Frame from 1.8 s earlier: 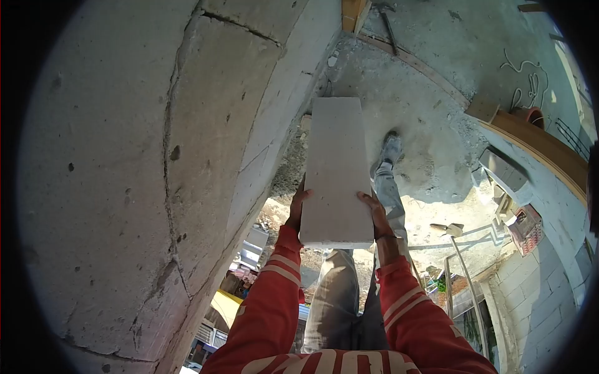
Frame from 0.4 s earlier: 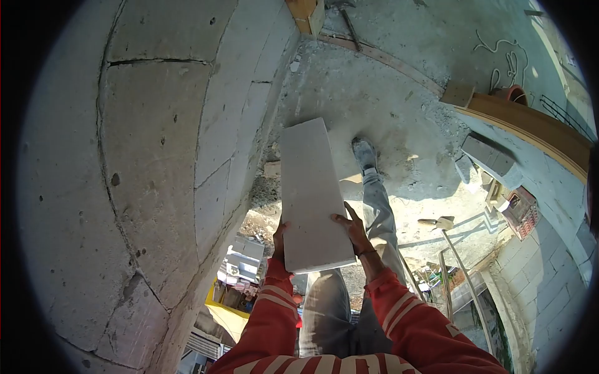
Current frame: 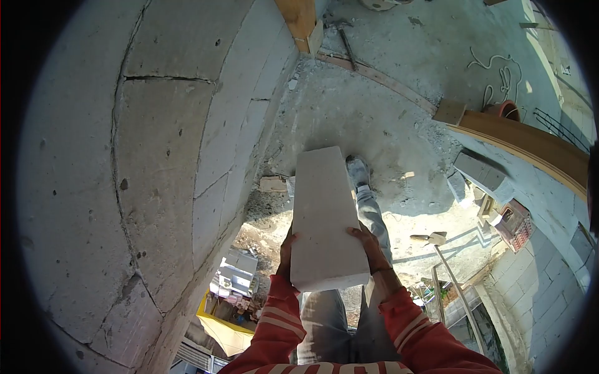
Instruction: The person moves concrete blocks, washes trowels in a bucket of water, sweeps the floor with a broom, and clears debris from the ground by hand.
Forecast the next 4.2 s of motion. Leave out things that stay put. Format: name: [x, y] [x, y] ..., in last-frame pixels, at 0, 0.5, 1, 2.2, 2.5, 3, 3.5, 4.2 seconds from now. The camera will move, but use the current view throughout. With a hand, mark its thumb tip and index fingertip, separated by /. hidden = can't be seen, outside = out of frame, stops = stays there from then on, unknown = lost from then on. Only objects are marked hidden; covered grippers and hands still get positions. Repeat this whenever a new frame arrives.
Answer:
long white concrete block: [326, 220] [340, 198] [380, 184] [465, 166] [470, 164] [447, 164] stops
thin wood scrap: [272, 184] [272, 184] [272, 184] [272, 184] [272, 184] [272, 184] [284, 197] [327, 134]
left hand: [298, 234]/[305, 218] [313, 187]/[323, 183] [365, 159]/[360, 161] [310, 242]/[303, 235] [290, 213]/[282, 204] [273, 186]/[272, 174] [281, 201]/[278, 197] [332, 235]/[333, 216]
right hand: [351, 229]/[348, 223] [374, 226]/[383, 187] [410, 225]/[408, 187] [503, 192]/[517, 171] [507, 182]/[519, 169] [416, 213]/[419, 201] [296, 203]/[288, 191] [336, 147]/[332, 140]

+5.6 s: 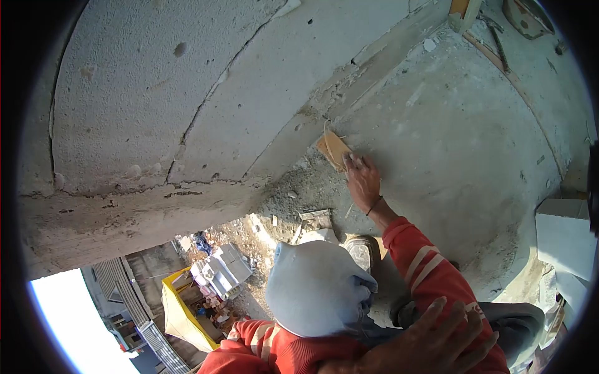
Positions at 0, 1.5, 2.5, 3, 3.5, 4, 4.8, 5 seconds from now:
thin wood scrap: [334, 150] [433, 49] [272, 240] [286, 222] [504, 177] [492, 318] hidden hidden
left hand: [435, 351]/[473, 326] [463, 328]/[485, 301] [422, 373]/[458, 350] outside/[473, 363] [470, 352]/[510, 322] [485, 348]/[506, 306] unknown
right hand: [351, 171]/[347, 155] [436, 71]/[440, 63] [288, 239]/[282, 233] [310, 226]/[313, 224] [528, 190]/[523, 180] [518, 336]/[536, 316] unknown

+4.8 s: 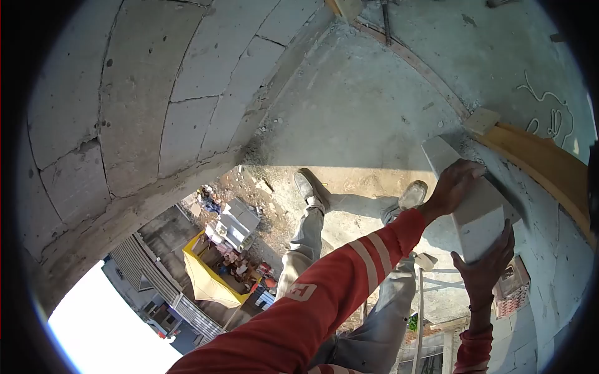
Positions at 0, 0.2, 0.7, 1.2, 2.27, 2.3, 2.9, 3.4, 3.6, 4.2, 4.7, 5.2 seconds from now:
long white concrete block: [473, 201] [462, 198] [342, 206] [295, 134] [309, 86] stops
medium white concrete block: [497, 220] [497, 220] [497, 220] [497, 220] [497, 220] [497, 220] [500, 214] [496, 232] [495, 235] [394, 201] [291, 135] [281, 104]
left hand: [474, 173]/[478, 170] [455, 172]/[455, 162] [295, 189]/[305, 188] [237, 169]/[250, 172] [267, 141]/[265, 140] [269, 143]/[268, 139] [450, 240]/[460, 213] [494, 254]/[523, 253] [488, 255]/[514, 246] [391, 229]/[378, 178] [247, 158]/[252, 148] [258, 138]/[263, 136]
right hand: [470, 251]/[509, 221] [453, 253]/[491, 225] [299, 284]/[312, 229] [311, 83]/[328, 66] [326, 121]/[334, 104] [328, 134]/[337, 118] [506, 247]/[529, 246] [497, 260]/[518, 260] [499, 265]/[518, 265] [441, 218]/[428, 205] [322, 116]/[336, 117] [284, 81]/[302, 74]

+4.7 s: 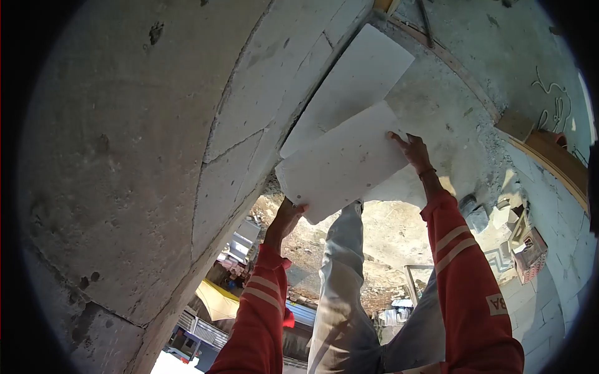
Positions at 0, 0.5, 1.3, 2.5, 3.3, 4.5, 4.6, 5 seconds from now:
medium white concrete block: [342, 161] [325, 124] [315, 129] stops
small rectangular concrete block: [517, 231] [517, 231] [517, 231] [518, 232] [442, 192] [379, 126] [386, 106] [379, 37]
broken concrete slab piece: [505, 259] [505, 259] [505, 259] [505, 255] [485, 213] [376, 56] stops
left hand: [308, 206]/[303, 187] [306, 173]/[305, 166] [429, 205]/[424, 192] [512, 231]/[524, 225] [447, 214]/[436, 177] [381, 157]/[355, 111] [386, 136]/[368, 90] [383, 85]/[382, 46]
right hand: [391, 140]/[399, 137] [347, 99]/[363, 87] [493, 238]/[497, 241] [501, 265]/[509, 265] [492, 222]/[498, 224] [399, 89]/[414, 71] [417, 99]/[410, 91] [376, 40]/[407, 49]

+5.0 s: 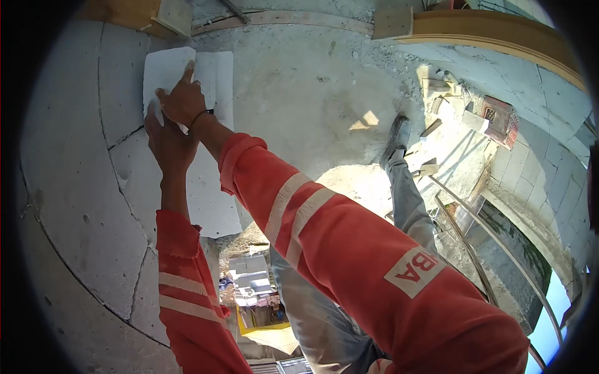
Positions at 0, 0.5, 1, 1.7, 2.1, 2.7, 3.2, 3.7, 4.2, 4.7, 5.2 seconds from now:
small rectangular concrete block: [168, 79] [179, 90] stops
square stained concrete offcut: [431, 128] [431, 128] [434, 135] [466, 147] [442, 124] [474, 136] [534, 128] [509, 232] [444, 297] [399, 332] [330, 343]
angular white concrete offcut: [443, 112] [443, 112] [443, 112] [460, 130] [458, 117] [468, 158] [517, 173] [482, 262] [421, 319] [384, 351] hidden
small white concrete chunk: [475, 122] [475, 122] [475, 122] [475, 122] [475, 121] [447, 203] [403, 304] [324, 325] [319, 331] hidden hidden
left hand: [197, 124]/[164, 96] [219, 131]/[201, 98] [438, 135]/[447, 117] [473, 131]/[462, 128] [465, 110]/[455, 119] [507, 141]/[477, 135] [554, 185]/[533, 163] [500, 279]/[487, 259] [441, 330]/[432, 316] [408, 359]/[399, 349] [373, 365]/[369, 350]
right hand: [158, 94]/[198, 63] [335, 155]/[338, 143] [439, 138]/[449, 142] [481, 143]/[486, 148] [484, 128]/[496, 130] [470, 208]/[462, 224] [433, 317]/[409, 328] [351, 343]/[330, 349] [339, 349]/[323, 343] outside/[375, 367] [339, 367]/[338, 356]

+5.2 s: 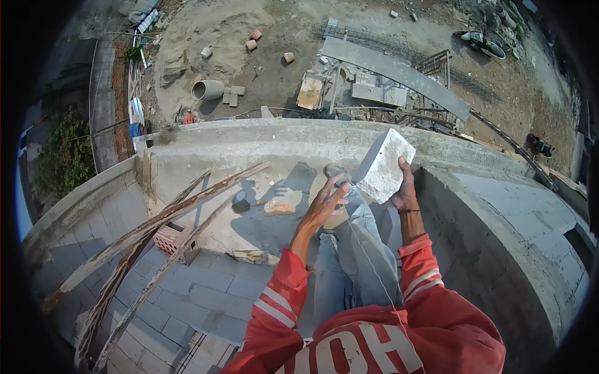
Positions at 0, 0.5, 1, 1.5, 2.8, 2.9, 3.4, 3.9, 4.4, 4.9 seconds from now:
square stained concrete offcut: [386, 166] [365, 102] hidden hidden hidden hidden hidden hidden hidden hidden
round-tipped trowel with wooden handle: [248, 204] [248, 204] [248, 204] [248, 204] [246, 203] [243, 209] [235, 232] [245, 302] [318, 348] [326, 363]
square-bladed trowel with wooden handle: [239, 257] [239, 257] [239, 257] [239, 257] [241, 258] [241, 258] [243, 256] [256, 313] [309, 344] [332, 354]
wooden plastering float: [255, 256] [255, 256] [255, 256] [255, 256] [256, 253] [257, 252] [255, 247] [273, 308] [340, 340] [369, 331]
left hand: [346, 183]/[341, 176] [268, 244]/[263, 240] [316, 323]/[312, 322] [355, 326]/[352, 324] [244, 255]/[241, 261] [245, 254]/[241, 261] [254, 258]/[254, 262] [256, 318]/[263, 318] [333, 355]/[332, 358] [367, 345]/[373, 346]
right hand: [402, 158]/[388, 152] [384, 132]/[393, 128] [365, 221]/[367, 210] [234, 322]/[224, 285] [256, 206]/[252, 200] [252, 210]/[251, 207] [244, 233]/[244, 231] [255, 307]/[254, 299] [326, 348]/[328, 346] [331, 363]/[333, 361]

